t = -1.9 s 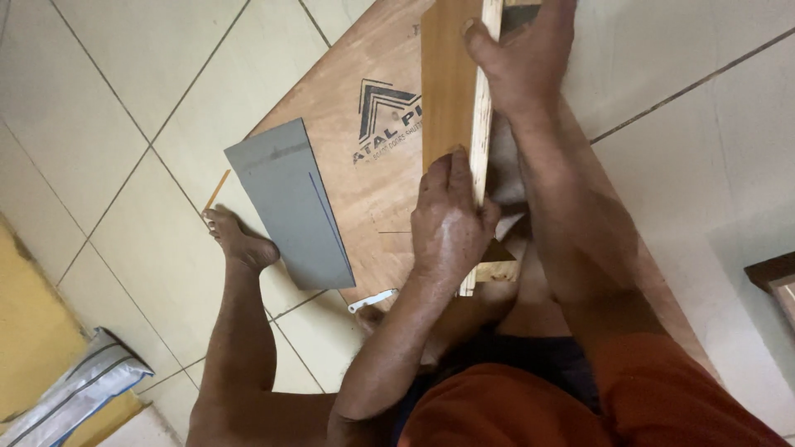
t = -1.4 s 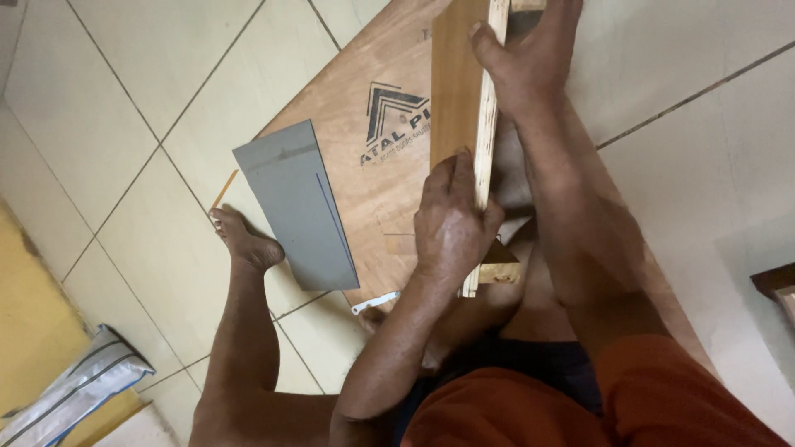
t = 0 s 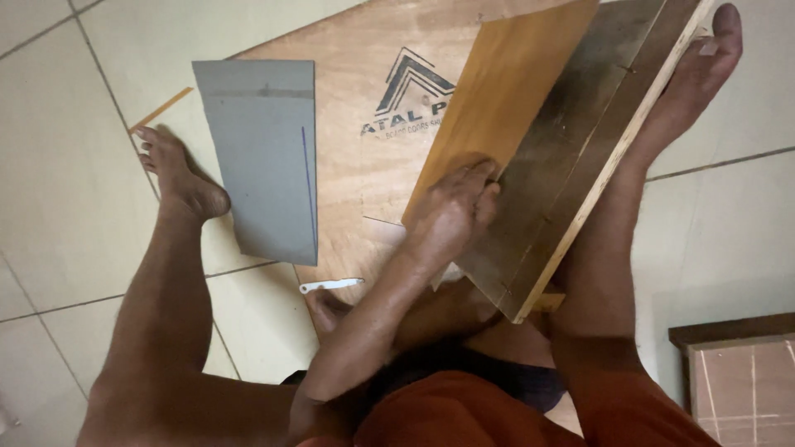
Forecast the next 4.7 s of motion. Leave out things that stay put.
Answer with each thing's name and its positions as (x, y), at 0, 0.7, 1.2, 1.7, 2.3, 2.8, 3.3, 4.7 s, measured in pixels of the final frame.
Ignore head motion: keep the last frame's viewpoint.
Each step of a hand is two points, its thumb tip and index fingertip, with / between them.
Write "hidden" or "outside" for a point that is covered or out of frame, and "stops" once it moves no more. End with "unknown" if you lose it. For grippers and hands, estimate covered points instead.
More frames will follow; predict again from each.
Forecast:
orange wood-grain laminate sheet: (499, 114) (562, 138) (554, 142) (571, 155) (555, 152) (550, 179) (568, 166) (471, 113)
wooden stool with dark brown top: (578, 155) (593, 176) (589, 163) (621, 182) (604, 207) (605, 234) (605, 260) hidden
left hand: (492, 187)/(490, 164) (551, 222)/(550, 217) (571, 220)/(565, 220) (614, 239)/(608, 221) (485, 165)/(464, 147) (494, 177)/(477, 141) (498, 173)/(477, 131) (415, 79)/(389, 34)
right hand: (711, 48)/(727, 12) (698, 46)/(708, 10) (629, 65)/(697, 20) (665, 85)/(725, 29) (667, 87)/(719, 35) unknown

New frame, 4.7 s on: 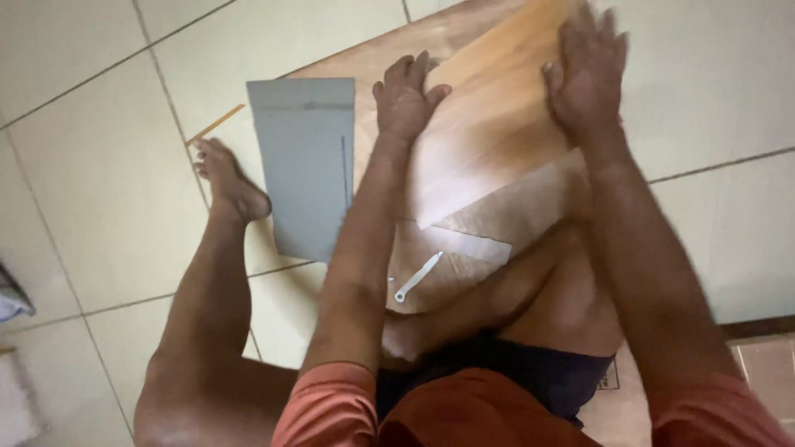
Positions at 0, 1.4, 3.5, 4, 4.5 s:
orange wood-grain laminate sheet: (497, 118) (481, 122) (479, 133) (480, 119) (483, 118)
left hand: (446, 90)/(423, 52) (413, 167)/(394, 141) (519, 191)/(518, 151) (492, 168)/(471, 127) (450, 140)/(412, 104)
right hand: (561, 67)/(581, 22) (560, 69)/(564, 26) unknown

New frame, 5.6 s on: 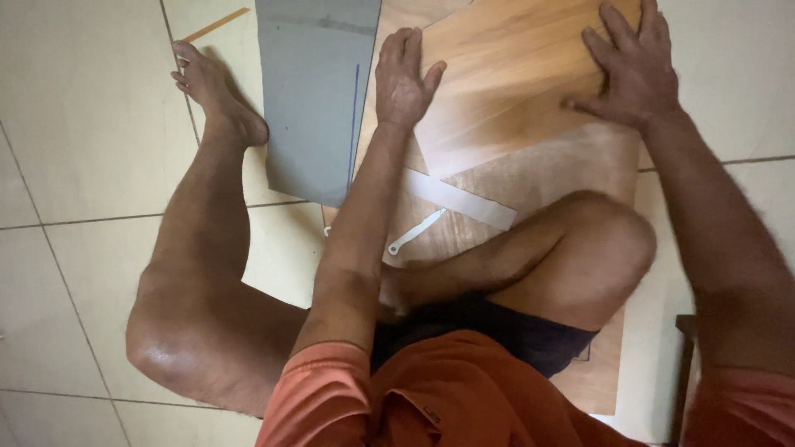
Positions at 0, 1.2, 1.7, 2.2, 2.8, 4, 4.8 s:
orange wood-grain laminate sheet: (515, 72) (507, 90) (509, 102) (506, 110) (500, 54) (781, 62) (781, 62)
right hand: (568, 109)/(592, 37) (574, 146)/(578, 73) (575, 144)/(596, 76) (573, 143)/(603, 92) (565, 106)/(620, 41) (750, 186)/outside (750, 214)/outside

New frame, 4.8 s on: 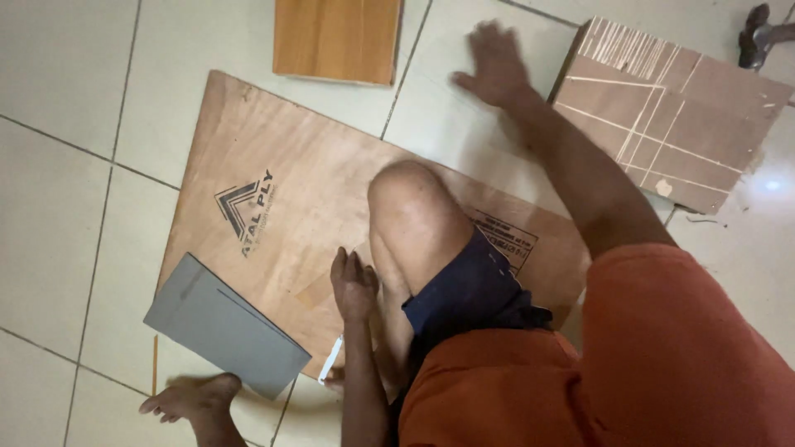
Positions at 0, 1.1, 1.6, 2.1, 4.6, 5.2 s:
grey laminate sheet: (226, 325) (226, 325) (226, 325) (226, 325) (253, 273) (290, 343)
plywood stool with saw marks: (671, 114) (642, 112) (640, 107) hidden (389, 67) (262, 235)
left hand: (368, 266)/(353, 253) (360, 285)/(350, 274) (360, 284)/(350, 275) (298, 324)/(291, 322) (266, 316)/(292, 286) (243, 352)/(240, 334)
right hand: (442, 74)/(464, 23) (653, 126)/(714, 88) (726, 125)/(762, 140) unknown

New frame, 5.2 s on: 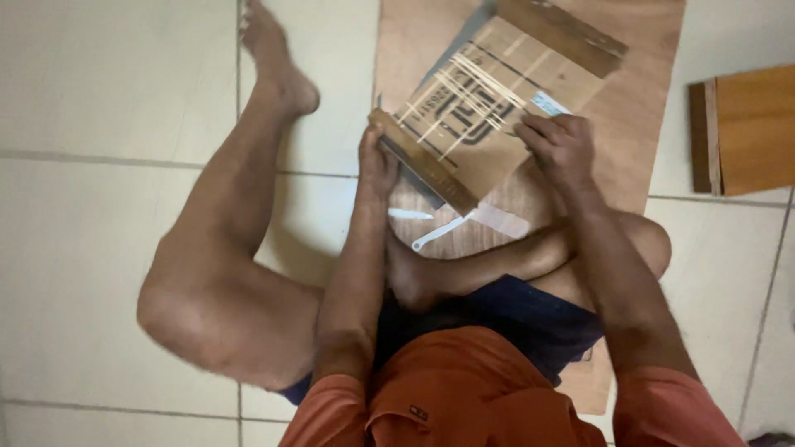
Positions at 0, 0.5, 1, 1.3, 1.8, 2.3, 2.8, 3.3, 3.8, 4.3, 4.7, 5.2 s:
plywood stool with saw marks: (497, 106) (472, 105) (477, 112) (489, 99) (522, 95) (530, 101) (508, 99) (450, 144) (424, 138) (419, 144) (435, 154) (444, 161)
thin grey metal blade: hidden hidden hidden hidden (395, 111) (403, 113) (395, 111) (381, 108) (367, 105) (376, 115) (383, 123) (390, 128)
left hand: (378, 123)/(387, 111) (371, 127)/(378, 107) (380, 128)/(381, 107) (403, 129)/(392, 106) (390, 128)/(386, 124) (399, 140)/(401, 129) (389, 130)/(391, 115) (379, 143)/(377, 109) (367, 145)/(356, 112) (376, 147)/(361, 113) (395, 160)/(379, 128) (400, 165)/(386, 136)
right hand: (530, 141)/(517, 127) (501, 149)/(492, 133) (507, 151)/(500, 137) (528, 155)/(512, 133) (539, 160)/(538, 130) (541, 167)/(551, 137) (532, 155)/(528, 124) (501, 189)/(505, 170) (462, 216)/(454, 204) (458, 201)/(453, 194) (477, 215)/(477, 196) (489, 202)/(491, 190)

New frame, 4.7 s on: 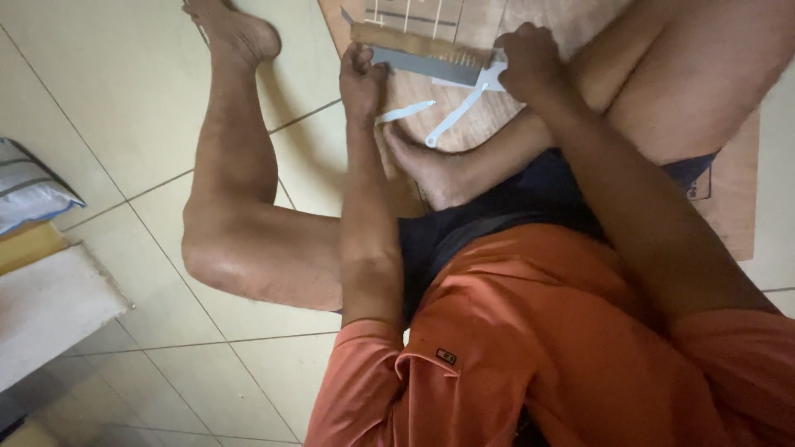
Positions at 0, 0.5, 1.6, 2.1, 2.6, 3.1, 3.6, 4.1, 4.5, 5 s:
plywood stool with saw marks: (422, 22) (434, 25) (431, 10) outside outside outside outside outside outside outside
thin grey metal blade: (348, 20) (359, 21) (349, 23) (347, 22) (387, 7) outside outside outside (388, 21) hidden
left hand: (381, 55)/(353, 28) (389, 58)/(363, 33) (386, 53)/(360, 29) (385, 53)/(360, 31) (411, 44)/(376, 24) (504, 29)/(435, 10) (451, 13)/outside (476, 37)/outside (427, 55)/(407, 25) outside
right hand: (506, 71)/(497, 47) (510, 46)/(509, 29) (510, 46)/(506, 25) (505, 45)/(496, 28) (519, 31)/(534, 32) outside outside outside outside outside

